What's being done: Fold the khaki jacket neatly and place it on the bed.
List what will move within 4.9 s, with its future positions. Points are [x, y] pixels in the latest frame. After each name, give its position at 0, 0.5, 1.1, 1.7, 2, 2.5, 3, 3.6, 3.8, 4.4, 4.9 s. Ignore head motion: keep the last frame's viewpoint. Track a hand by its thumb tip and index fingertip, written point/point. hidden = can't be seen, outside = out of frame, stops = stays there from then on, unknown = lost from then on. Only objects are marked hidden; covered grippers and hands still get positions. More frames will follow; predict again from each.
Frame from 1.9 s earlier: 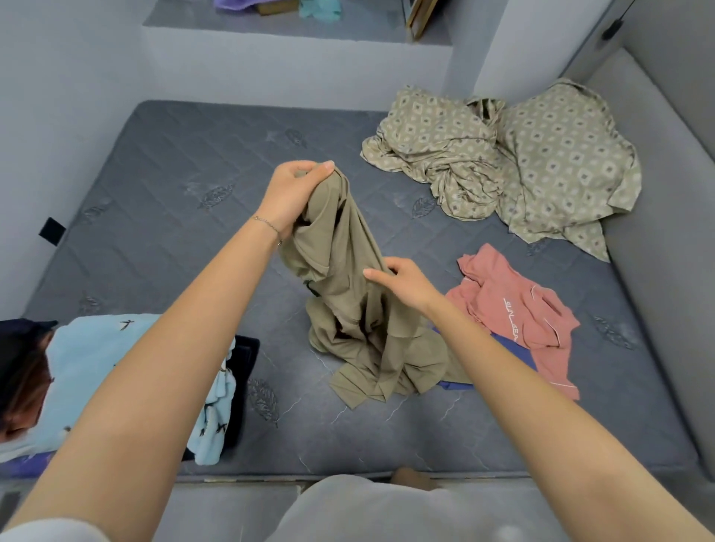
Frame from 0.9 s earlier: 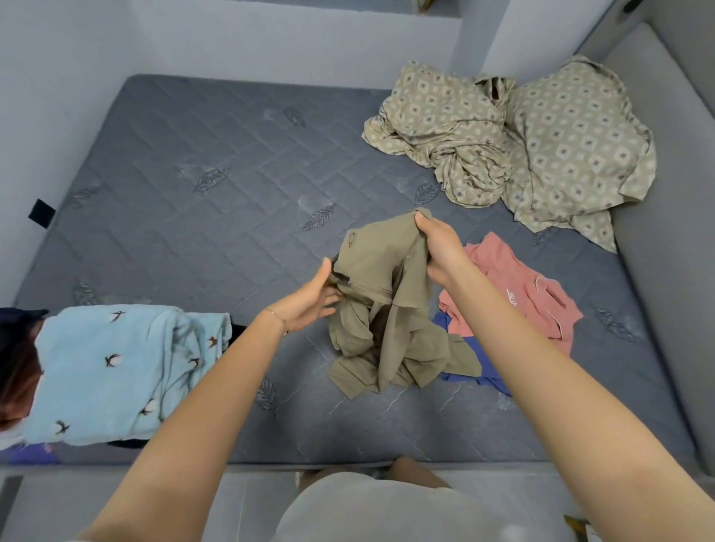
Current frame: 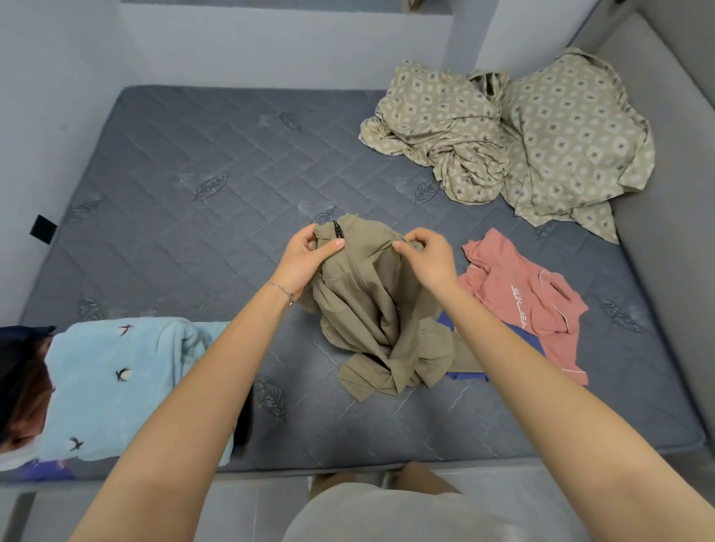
khaki jacket: [374, 304] [374, 304] [426, 359] [400, 370] [362, 339] [368, 331] [372, 338] [392, 322] [393, 321] [419, 310] [423, 317]
left hand: [342, 242]/[340, 234] [317, 285]/[318, 287] [379, 250]/[393, 260] [343, 239]/[341, 254] [331, 242]/[331, 253] [350, 263]/[343, 244] [398, 283]/[405, 269] [449, 270]/[445, 271] [446, 258]/[445, 259] [482, 290]/[481, 292] [482, 277]/[474, 279]
right hand: [393, 245]/[401, 249] [419, 234]/[418, 235] [509, 262]/[519, 270] [452, 246]/[456, 244] [404, 256]/[403, 253] [393, 267]/[408, 253] [420, 304]/[426, 310] [448, 286]/[448, 295] [441, 307]/[438, 312] [473, 291]/[477, 294] [480, 306]/[483, 310]

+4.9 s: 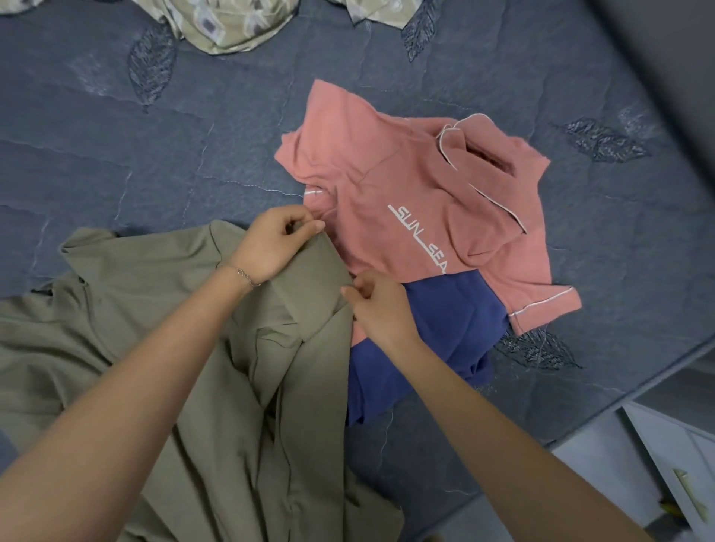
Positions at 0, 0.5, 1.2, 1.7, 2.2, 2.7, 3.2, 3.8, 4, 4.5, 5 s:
khaki jacket: [212, 419] [226, 434] [198, 353] [239, 320] [176, 359] [187, 451] [146, 469] [137, 460] [124, 464] [98, 489] [77, 501]
left hand: [321, 224]/[306, 242] [374, 231]/[366, 236] [467, 242]/[463, 247] [449, 190]/[451, 203] [413, 200]/[402, 182] [228, 309]/[213, 270] [48, 430]/[22, 393] outside [9, 424]/[34, 419] outside outside
right hand: [346, 286]/[351, 296] [375, 233]/[388, 252] [491, 251]/[512, 254] [548, 250]/[582, 267] [504, 223]/[517, 193] [293, 297]/[307, 252] [127, 390]/[128, 334] [29, 413]/[13, 364] outside outside outside

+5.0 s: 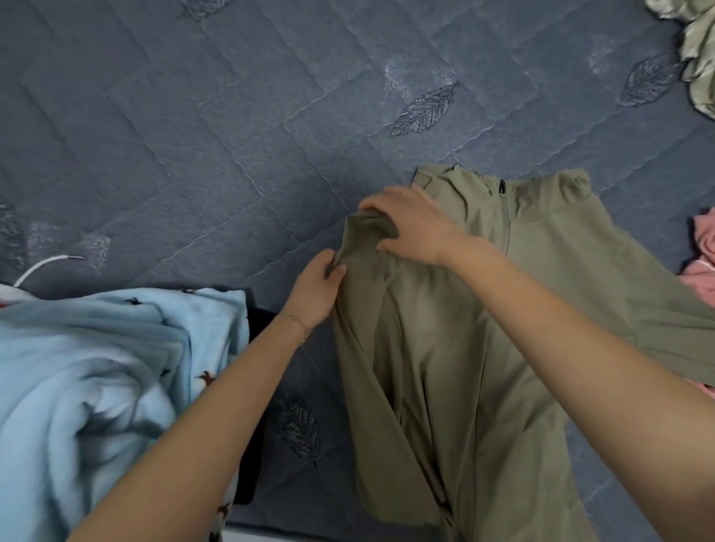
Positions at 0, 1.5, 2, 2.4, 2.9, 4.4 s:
khaki jacket: [480, 358] [476, 381] [478, 373] [452, 381] [431, 369] [476, 368]
left hand: [343, 261]/[348, 273] [323, 306]/[318, 311] [293, 217]/[302, 216] [278, 209]/[275, 208] [100, 164]/[135, 161] [344, 238]/[346, 185]
right hand: [379, 244]/[364, 206] [395, 245]/[392, 246] [366, 240]/[373, 199] [307, 199]/[326, 212] [279, 162]/[276, 172] [414, 270]/[438, 221]

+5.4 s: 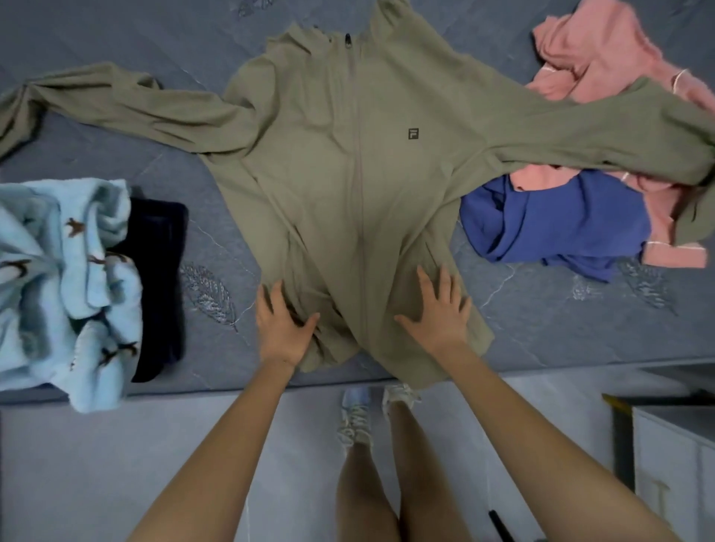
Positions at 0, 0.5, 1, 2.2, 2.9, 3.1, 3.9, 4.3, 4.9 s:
khaki jacket: [357, 196] [359, 196] [365, 212] [366, 214] [357, 213] [357, 213] [364, 193] [360, 192] [395, 168]
left hand: [316, 316]/[277, 283] [286, 336]/[289, 340] [225, 357]/[228, 362] [323, 356]/[306, 322] [439, 232]/[435, 177] [488, 198]/[485, 140] [601, 157]/[603, 117] [572, 169]/[560, 174] [644, 86]/[630, 90]
right hand: [396, 314]/[423, 266] [427, 325]/[438, 340] [470, 324]/[462, 324] [444, 354]/[475, 313] [530, 225]/[578, 179] [572, 193]/[620, 144] [650, 140]/[694, 93] [679, 157]/[710, 118] [714, 155]/outside

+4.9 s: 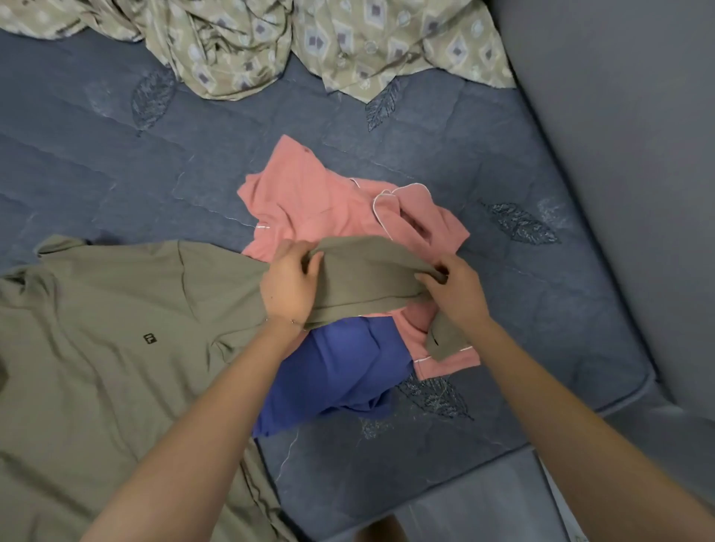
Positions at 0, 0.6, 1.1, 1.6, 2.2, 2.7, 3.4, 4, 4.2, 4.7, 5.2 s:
khaki jacket: [112, 397] [111, 388] [115, 415] [159, 428] [173, 414] [175, 412] [159, 398] [119, 418] [109, 419] [76, 434] [91, 429]
left hand: [313, 251]/[312, 250] [405, 311]/[396, 312] [332, 362]/[294, 331] [98, 405]/[111, 406] outside outside outside outside outside outside outside
right hand: [421, 278]/[436, 280] [411, 286]/[419, 285] [294, 303]/[307, 294] [143, 379]/[148, 336] [63, 372]/[71, 345] [35, 404]/[36, 358] outside outside outside outside outside

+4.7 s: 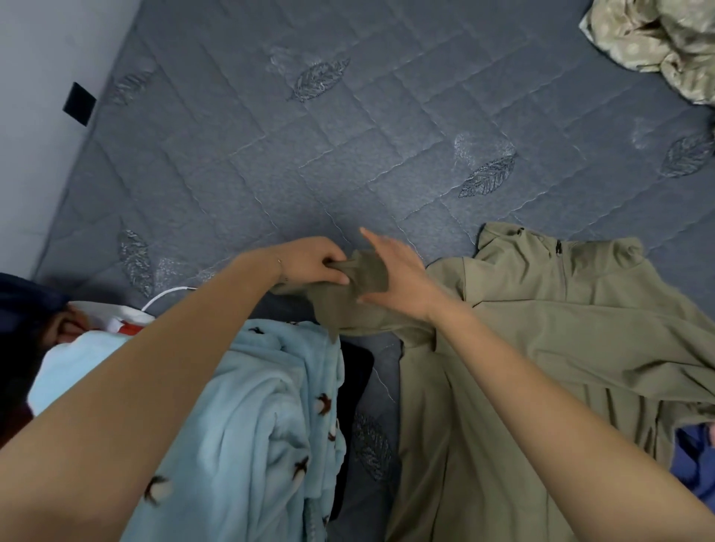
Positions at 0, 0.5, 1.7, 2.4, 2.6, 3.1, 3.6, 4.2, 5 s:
khaki jacket: [536, 397] [537, 403] [579, 435] [566, 416] [561, 413] [571, 425] [565, 407] [558, 388] [557, 386]
left hand: [350, 281]/[331, 284] [268, 292]/[267, 290] [540, 305]/[543, 317] [600, 383]/[604, 346] [593, 384]/[600, 347] [566, 383]/[569, 343] [525, 313]/[524, 274] [509, 251]/[473, 229] [519, 251]/[531, 250]
right hand: [356, 299]/[362, 231] [381, 277]/[400, 275] [571, 352]/[566, 329] [663, 376]/[680, 348] [698, 364]/[683, 353] [708, 352]/[713, 331] [615, 312]/[643, 279] [627, 246]/[606, 264] [591, 274]/[595, 295]

